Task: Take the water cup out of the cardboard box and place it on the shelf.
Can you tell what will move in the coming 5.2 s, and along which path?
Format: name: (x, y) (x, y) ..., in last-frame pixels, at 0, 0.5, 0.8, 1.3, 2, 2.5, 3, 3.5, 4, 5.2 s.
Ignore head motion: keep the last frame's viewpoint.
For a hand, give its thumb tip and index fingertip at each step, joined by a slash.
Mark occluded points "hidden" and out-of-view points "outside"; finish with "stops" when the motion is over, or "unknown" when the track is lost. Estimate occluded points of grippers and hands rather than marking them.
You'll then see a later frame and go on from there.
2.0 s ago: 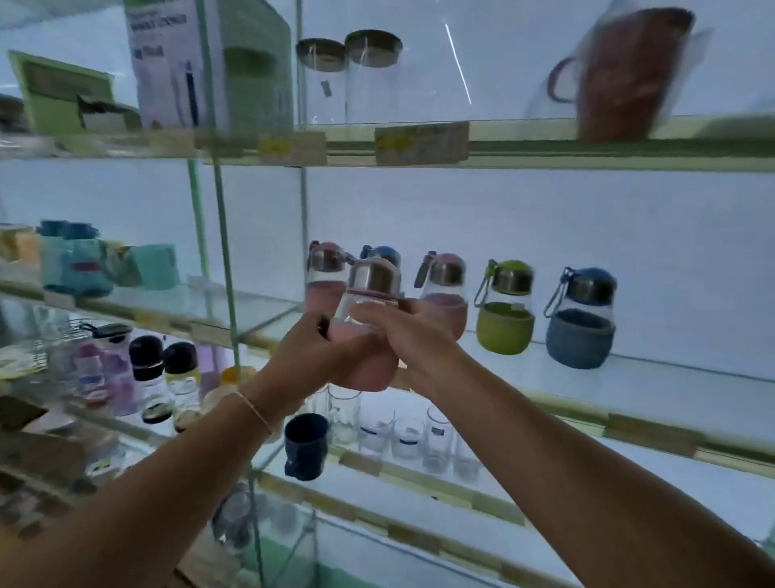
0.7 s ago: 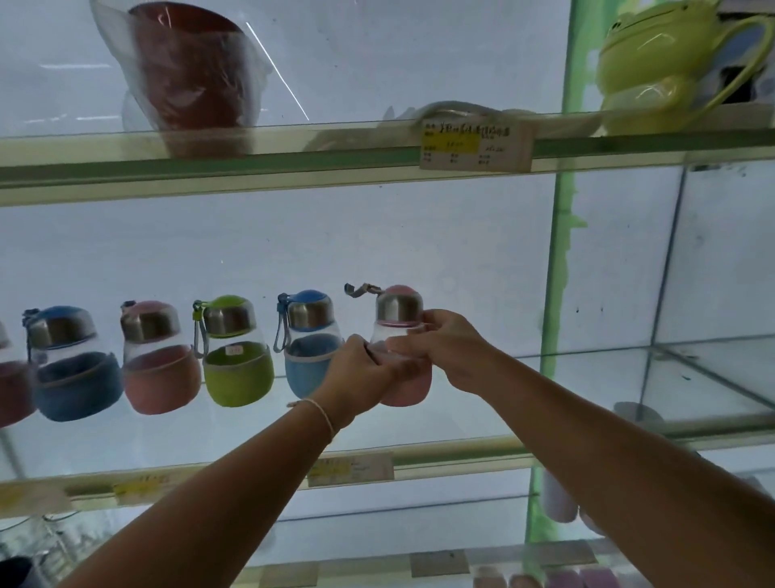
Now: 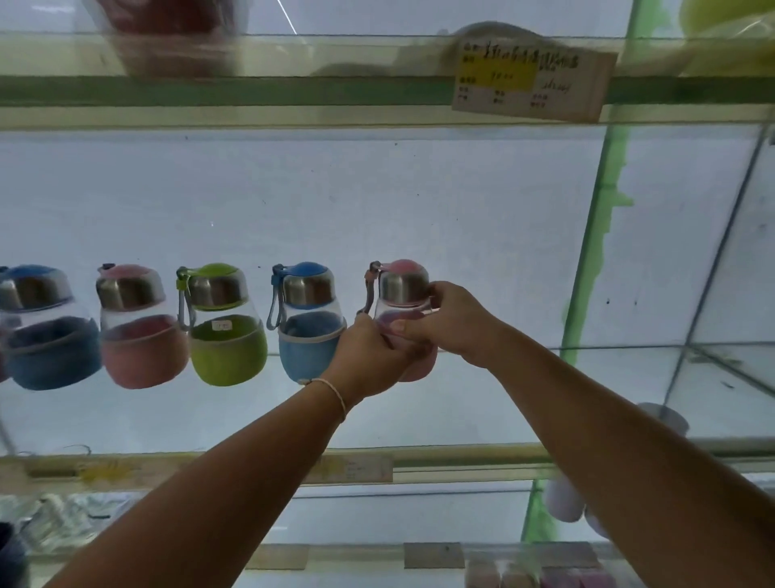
left hand: (429, 335)/(409, 326) (401, 336)/(388, 349) (370, 352)/(349, 323) outside unknown
right hand: (391, 330)/(403, 302) (391, 330)/(429, 283) (368, 315)/(405, 260) (4, 364)/(59, 297) outside unknown

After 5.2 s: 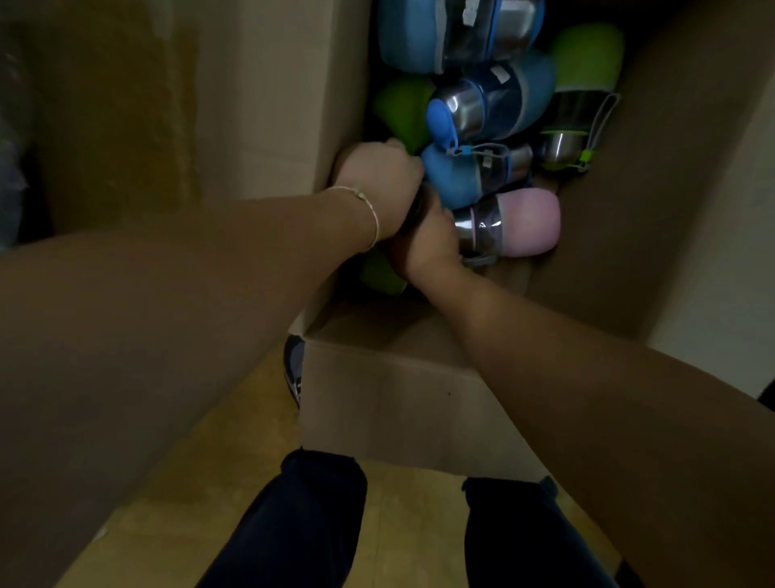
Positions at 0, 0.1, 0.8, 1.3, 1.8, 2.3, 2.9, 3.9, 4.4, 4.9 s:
blue-sleeved glass bottle: (412, 209) (416, 206) (756, 135) hidden hidden hidden hidden hidden hidden hidden
left hand: (401, 180)/(402, 164) (402, 193)/(404, 169) outside/(770, 38) unknown
right hand: (372, 217)/(404, 184) (375, 217)/(412, 180) (556, 262)/(661, 140) unknown

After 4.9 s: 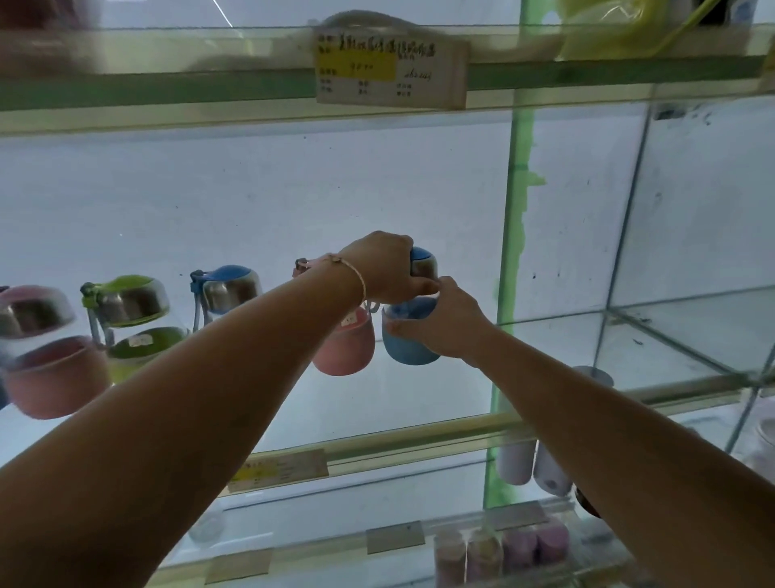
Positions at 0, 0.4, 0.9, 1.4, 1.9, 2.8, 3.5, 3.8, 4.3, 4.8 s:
blue-sleeved glass bottle: (412, 308) (414, 307) (429, 298) (429, 298) hidden hidden hidden hidden hidden hidden
left hand: (435, 281)/(405, 269) (436, 282)/(406, 247) (309, 298)/(315, 264) outside unknown
right hand: (385, 320)/(421, 291) (384, 321)/(427, 288) (318, 301)/(362, 244) outside unknown

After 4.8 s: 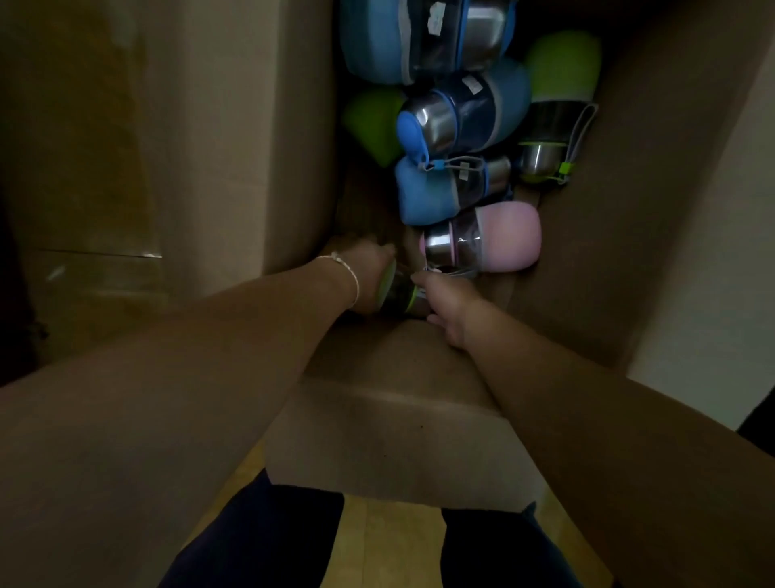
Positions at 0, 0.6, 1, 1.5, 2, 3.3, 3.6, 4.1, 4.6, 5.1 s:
green-sleeved glass bottle: (397, 292) (413, 332) hidden hidden hidden hidden hidden hidden hidden hidden
left hand: (381, 303)/(385, 257) (374, 397)/(381, 288) unknown
right hand: (413, 279)/(414, 278) (447, 305)/(447, 299) unknown

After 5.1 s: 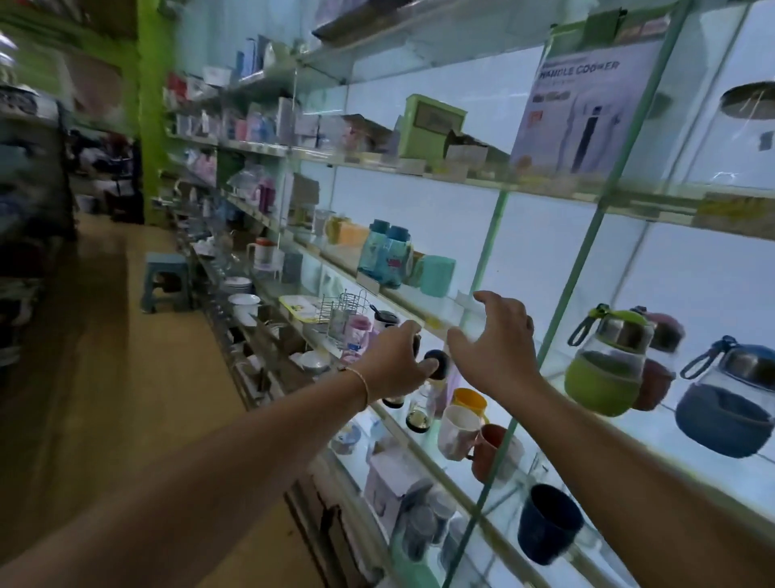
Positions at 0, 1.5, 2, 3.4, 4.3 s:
left hand: (437, 360)/(419, 336) outside outside outside outside
right hand: (455, 330)/(476, 296) outside outside outside outside

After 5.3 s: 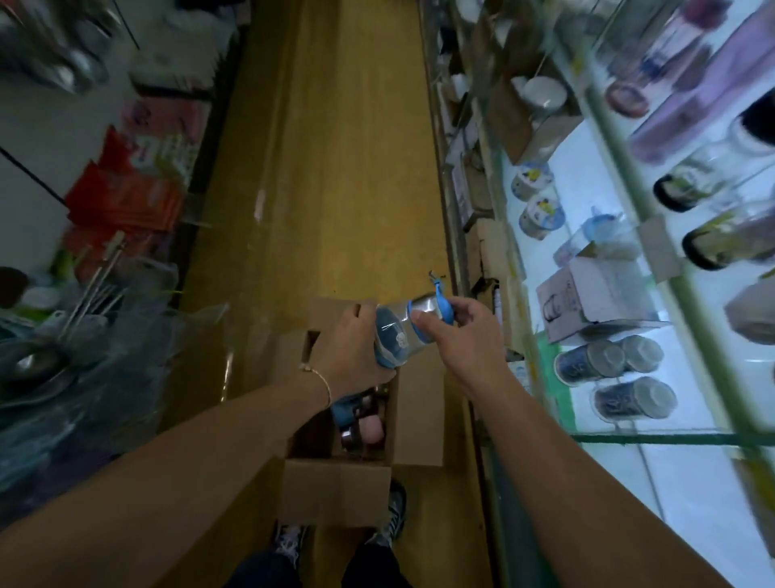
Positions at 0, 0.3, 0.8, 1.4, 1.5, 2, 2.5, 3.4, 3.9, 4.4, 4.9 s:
blue-sleeved glass bottle: (403, 330) (422, 299) outside hidden hidden hidden hidden hidden hidden hidden hidden
left hand: (396, 372)/(379, 308) (415, 354)/(398, 272) (753, 281)/(732, 93) unknown
right hand: (413, 312)/(440, 300) (440, 273)/(477, 262) unknown

